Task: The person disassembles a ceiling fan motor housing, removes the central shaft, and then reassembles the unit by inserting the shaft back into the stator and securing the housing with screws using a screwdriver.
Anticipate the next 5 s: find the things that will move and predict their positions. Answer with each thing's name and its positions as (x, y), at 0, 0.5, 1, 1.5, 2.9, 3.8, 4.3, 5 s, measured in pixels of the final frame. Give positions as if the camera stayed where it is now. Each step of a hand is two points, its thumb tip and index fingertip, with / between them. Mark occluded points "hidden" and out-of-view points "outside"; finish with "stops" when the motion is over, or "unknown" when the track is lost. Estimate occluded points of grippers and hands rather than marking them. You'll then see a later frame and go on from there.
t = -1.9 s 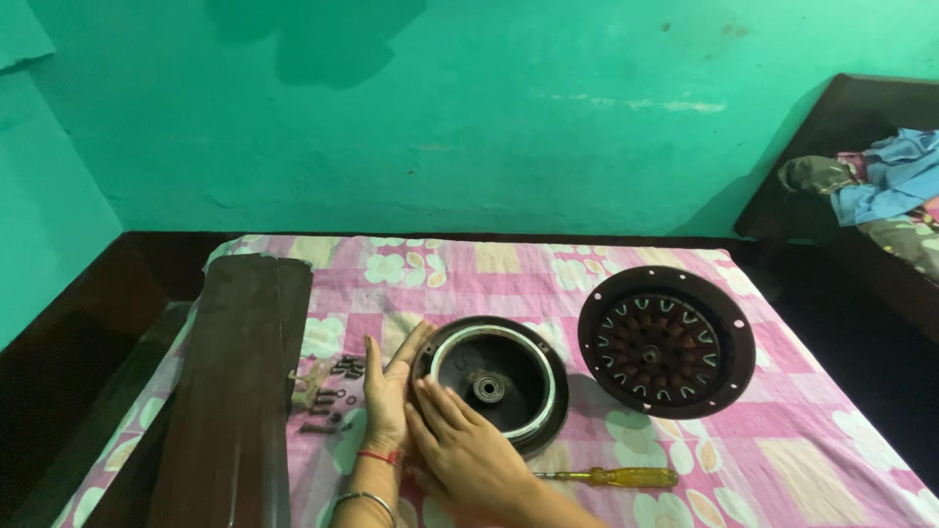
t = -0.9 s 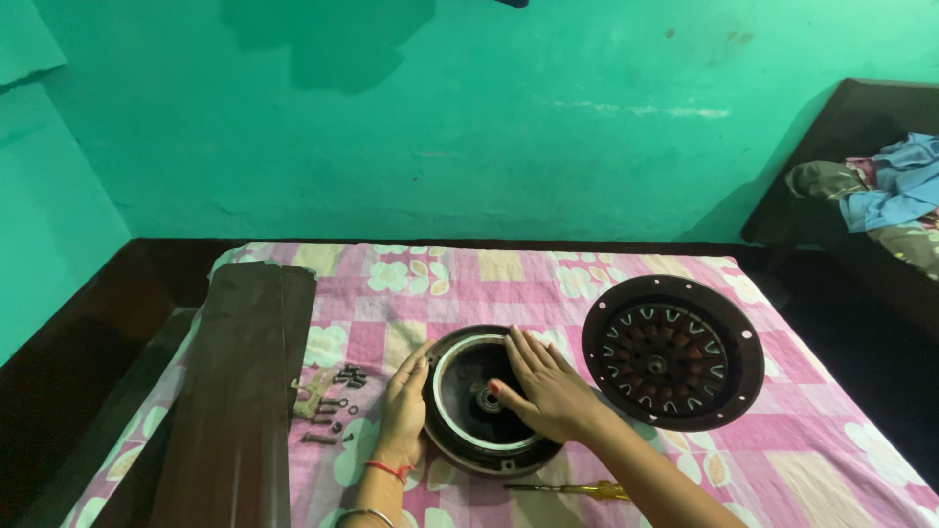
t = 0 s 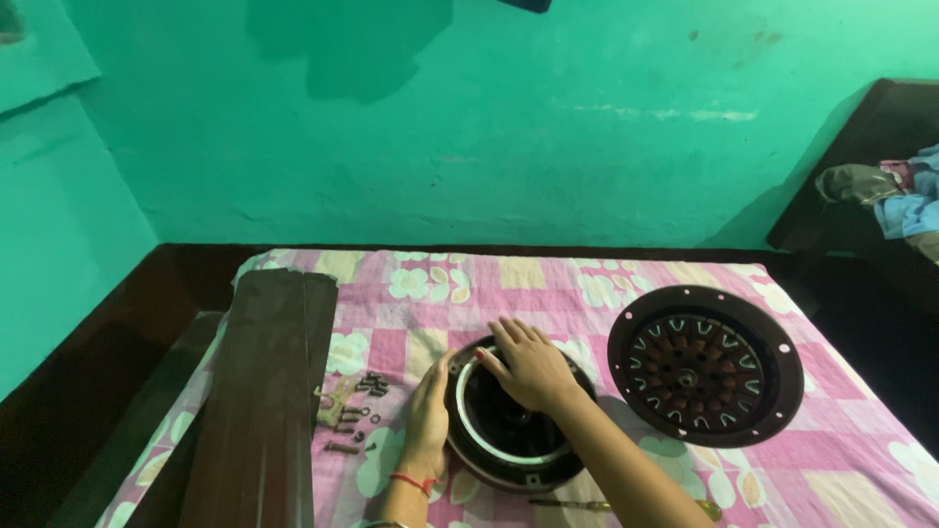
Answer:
round dark motor housing with silver ring: (519, 409) (519, 409) (519, 409) (519, 409) (530, 402) (552, 417) (532, 402) (524, 401)
left hand: (437, 364)/(456, 351) (442, 368)/(458, 353) (429, 362)/(460, 352) (445, 370)/(460, 352) (429, 390)/(443, 378) (410, 367)/(482, 377) (403, 357)/(446, 357) (449, 373)/(454, 351)
right hand: (476, 358)/(487, 322) (524, 399)/(566, 348) (444, 436)/(470, 366) (485, 518)/(485, 438) (643, 396)/(590, 393) (680, 396)/(600, 378) (659, 386)/(585, 374) (640, 396)/(579, 372)

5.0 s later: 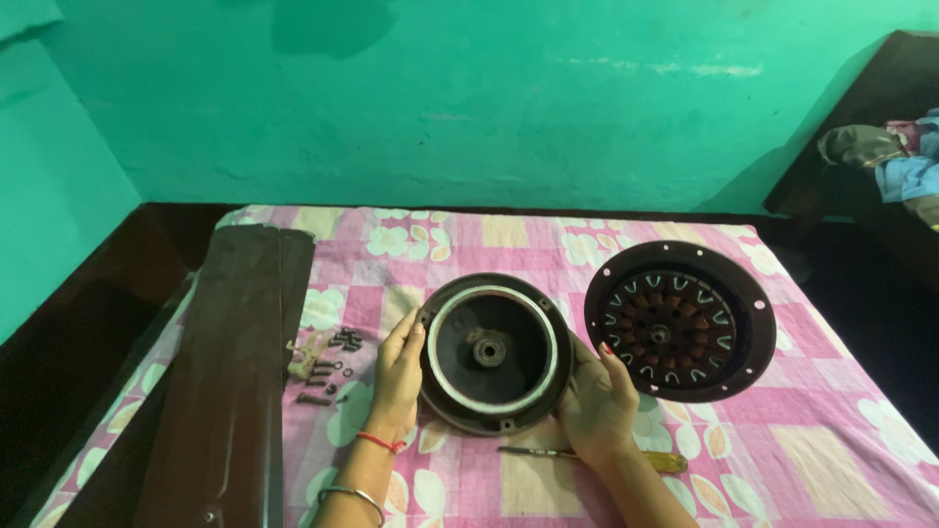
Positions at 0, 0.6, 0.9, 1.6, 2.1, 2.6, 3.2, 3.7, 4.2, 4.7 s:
left hand: (419, 325)/(427, 304) (413, 328)/(420, 313) (410, 331)/(417, 314) (410, 338)/(416, 323) (430, 364)/(416, 345) (421, 352)/(414, 332) (421, 352)/(414, 330) (492, 369)/(447, 321) (550, 402)/(541, 349) (682, 421)/(650, 327)
right hand: (606, 347)/(549, 325) (561, 359)/(554, 335) (561, 365)/(562, 342) (560, 368)/(556, 336) (569, 366)/(569, 341) (560, 368)/(565, 342) (554, 373)/(565, 350) (809, 342)/(801, 344) (747, 354)/(717, 341) (741, 351)/(709, 332)

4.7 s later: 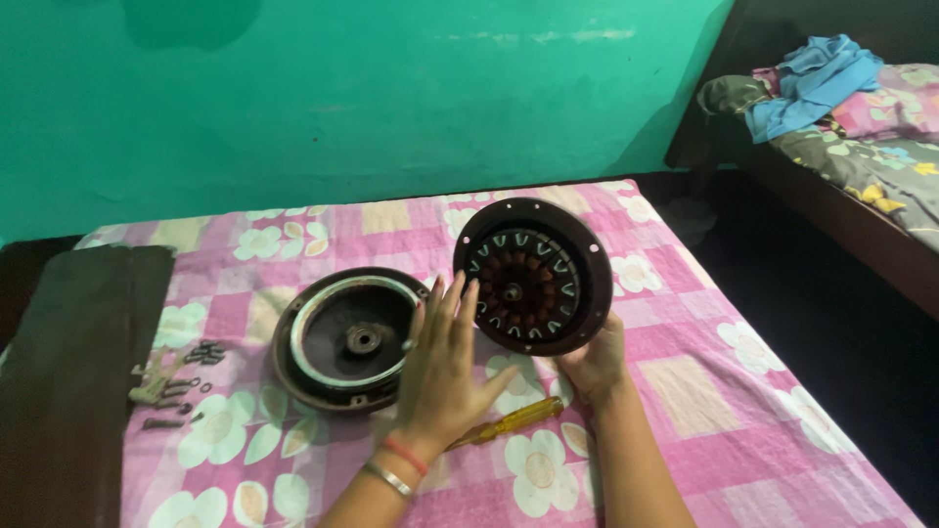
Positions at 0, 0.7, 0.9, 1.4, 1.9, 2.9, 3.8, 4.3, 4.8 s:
fan motor cover with stator and shaft: (530, 277) (527, 277) (528, 277) (509, 278) stops
left hand: (519, 369)/(471, 283) (558, 332)/(535, 232) (559, 334)/(541, 236) (557, 328)/(484, 248) (542, 332)/(509, 259) (554, 287)/(456, 278) (558, 302)/(452, 283) (551, 337)/(486, 268) (559, 338)/(476, 275)
right hand: (584, 293)/(556, 280) (581, 279)/(572, 271) (582, 282)/(580, 277) (561, 284)/(566, 274) (564, 286)/(556, 273) (575, 280)/(557, 276) stops

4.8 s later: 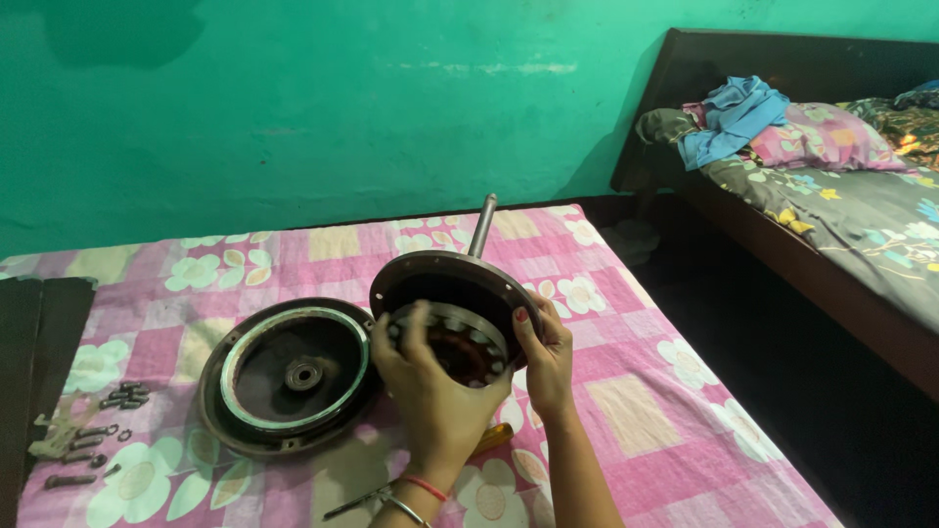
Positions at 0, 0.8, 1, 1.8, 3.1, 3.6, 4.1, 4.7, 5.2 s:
fan motor cover with stator and shaft: (455, 312) (453, 312) (458, 312) (451, 316) (477, 306) (488, 309) (449, 323) (397, 347) (285, 353)
left hand: (503, 368)/(417, 308) (501, 344)/(382, 316) (497, 374)/(451, 313) (494, 362)/(380, 317) (504, 395)/(400, 287) (496, 424)/(367, 272) (472, 413)/(342, 272) (429, 448)/(277, 315) (346, 448)/(211, 343)
right hand: (519, 312)/(502, 304) (519, 309)/(503, 303) (521, 311)/(504, 306) (517, 324)/(511, 288) (545, 218)/(519, 243) (582, 200)/(545, 230) (541, 201)/(510, 233) (424, 250)/(417, 258) (297, 243)/(299, 250)

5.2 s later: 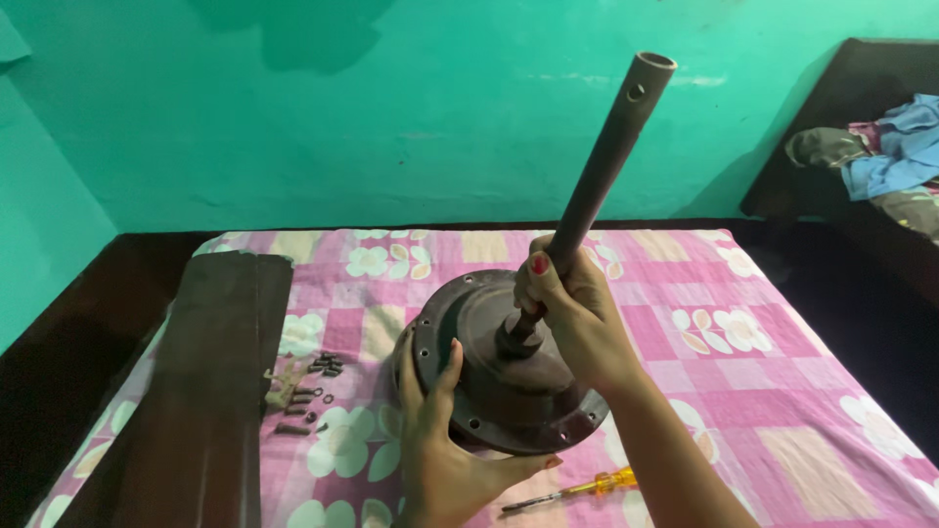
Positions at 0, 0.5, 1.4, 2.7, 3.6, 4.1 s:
fan motor cover with stator and shaft: (512, 359) (488, 355) (504, 351) (499, 347) (485, 340) (489, 344)
left hand: (554, 461)/(452, 340) (542, 444)/(381, 345) (484, 399)/(444, 350) (488, 401)/(442, 350) (472, 383)/(411, 366) (444, 380)/(407, 353)
right hand: (535, 256)/(529, 262) (518, 237)/(515, 242) (502, 240)/(508, 236) (512, 173)/(517, 231) (551, 164)/(542, 223) (483, 179)/(505, 236)

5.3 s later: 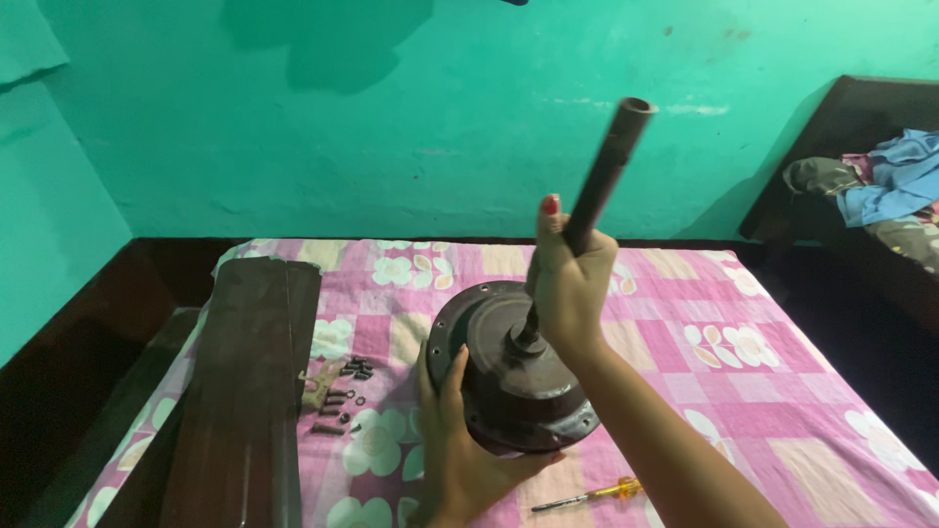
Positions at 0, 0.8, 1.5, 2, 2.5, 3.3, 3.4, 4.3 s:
fan motor cover with stator and shaft: (515, 364) (504, 362) (506, 368) stops
left hand: (563, 454)/(455, 347) (557, 450)/(458, 352) (560, 459)/(440, 352) (553, 459)/(448, 357) (544, 450)/(445, 341) (523, 443)/(432, 336) (520, 444)/(430, 337) (495, 440)/(410, 323)
right hand: (553, 198)/(550, 258) (517, 187)/(534, 239) (520, 205)/(563, 238) (542, 197)/(555, 250) (534, 195)/(542, 250) (509, 220)/(518, 266) stops

